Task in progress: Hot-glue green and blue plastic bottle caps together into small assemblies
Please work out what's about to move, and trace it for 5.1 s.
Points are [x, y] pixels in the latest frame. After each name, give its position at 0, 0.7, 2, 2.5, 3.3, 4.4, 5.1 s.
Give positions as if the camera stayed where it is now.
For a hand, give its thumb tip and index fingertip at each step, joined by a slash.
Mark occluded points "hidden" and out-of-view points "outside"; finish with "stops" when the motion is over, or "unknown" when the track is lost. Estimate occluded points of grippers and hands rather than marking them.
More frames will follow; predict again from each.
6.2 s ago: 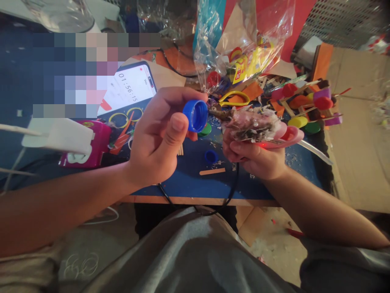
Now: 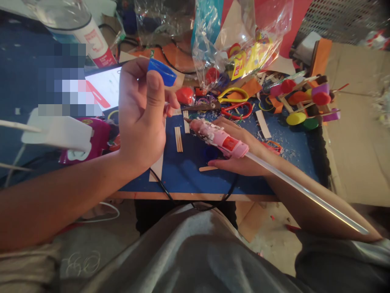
blue plastic bottle cap: [163, 72] [209, 122] [197, 104] [197, 109] [214, 129] [213, 124] [216, 127]
blue plastic bottle cap: [210, 153] hidden [234, 119] [242, 139] [233, 131] [236, 123] [240, 123]
pink hot glue gun crusted with glue: [219, 138] hidden [285, 102] [300, 97] [276, 108] [275, 101] [281, 99]
left hand: [149, 77]/[154, 73] [204, 147]/[211, 112] [201, 111]/[199, 98] [191, 122]/[194, 93] [219, 159]/[219, 122] [216, 160]/[216, 111] [215, 155]/[220, 112]

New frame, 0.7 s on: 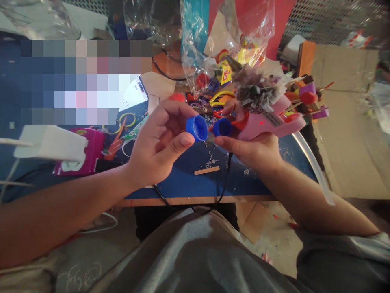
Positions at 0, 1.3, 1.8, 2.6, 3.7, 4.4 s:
blue plastic bottle cap: [197, 129] [183, 113] [185, 116] [204, 135] [202, 130] [205, 132]
blue plastic bottle cap: hidden [224, 123] [231, 142] [222, 135] [225, 127] [229, 128]
pink hot glue gun crusted with glue: hidden [269, 105] [280, 101] [260, 111] [259, 105] [263, 104]
left hand: [193, 153]/[199, 119] [186, 120]/[186, 107] [179, 129]/[181, 102] [210, 164]/[208, 127] [208, 164]/[203, 117] [206, 160]/[206, 119]

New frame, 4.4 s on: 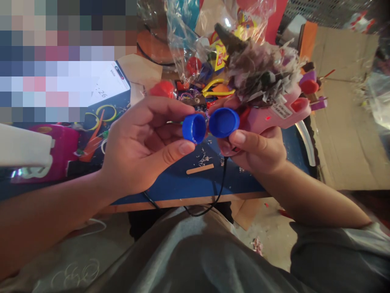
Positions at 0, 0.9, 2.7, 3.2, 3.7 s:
blue plastic bottle cap: [194, 129] [195, 131] [201, 138] stops
blue plastic bottle cap: [224, 122] [225, 127] [214, 137] stops
pink hot glue gun crusted with glue: [267, 91] [268, 92] [253, 112] stops
left hand: [198, 162]/[196, 111] [201, 159]/[195, 119] [205, 161]/[205, 127] [205, 159]/[206, 126] [206, 165]/[201, 125]
right hand: [225, 135]/[217, 124] [226, 138]/[222, 134] [198, 169]/[201, 143] [199, 167]/[199, 140] [193, 161]/[193, 138]

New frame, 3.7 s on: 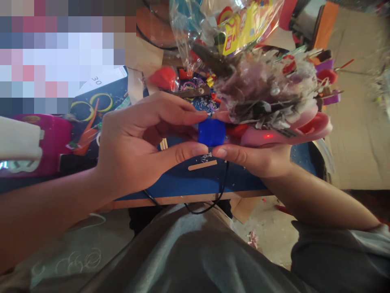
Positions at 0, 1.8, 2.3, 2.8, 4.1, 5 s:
blue plastic bottle cap: [205, 132] [204, 127] [199, 132] [194, 132] [199, 121] [201, 128]
blue plastic bottle cap: [219, 132] [217, 128] [212, 134] [206, 133] [209, 123] [213, 128]
pink hot glue gun crusted with glue: [269, 105] [261, 100] [253, 108] [248, 107] [250, 98] [252, 102]
left hand: [210, 164]/[207, 118] [209, 159]/[212, 119] [207, 160]/[207, 120] [204, 160]/[208, 121] [200, 148]/[220, 107] [205, 162]/[210, 119]
right hand: [195, 158]/[195, 132] [194, 146]/[202, 113] [193, 151]/[196, 108] [190, 155]/[201, 117] [194, 137]/[208, 125] [189, 153]/[199, 130]

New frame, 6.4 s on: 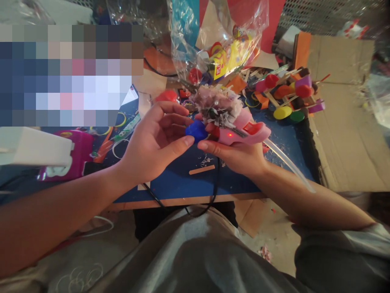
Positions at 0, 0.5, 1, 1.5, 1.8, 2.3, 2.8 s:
blue plastic bottle cap: [192, 131] [193, 133] [192, 131] [192, 132] [192, 133] [189, 134] [183, 136]
blue plastic bottle cap: [201, 129] [203, 131] [202, 130] [200, 130] [201, 129] [206, 124] [212, 122]
pink hot glue gun crusted with glue: [225, 116] [231, 115] [231, 112] [228, 112] [230, 109] [228, 106] [233, 101]
left hand: [198, 141]/[184, 118] [205, 150]/[186, 123] [203, 146]/[188, 123] [204, 145]/[189, 127] [205, 147]/[189, 131] [192, 132]/[193, 127] [185, 129]/[191, 128]
right hand: [189, 146]/[197, 131] [192, 146]/[200, 129] [194, 142]/[204, 131] [197, 142]/[203, 131] [199, 138]/[206, 129] [208, 122]/[209, 131] [216, 117]/[214, 121]

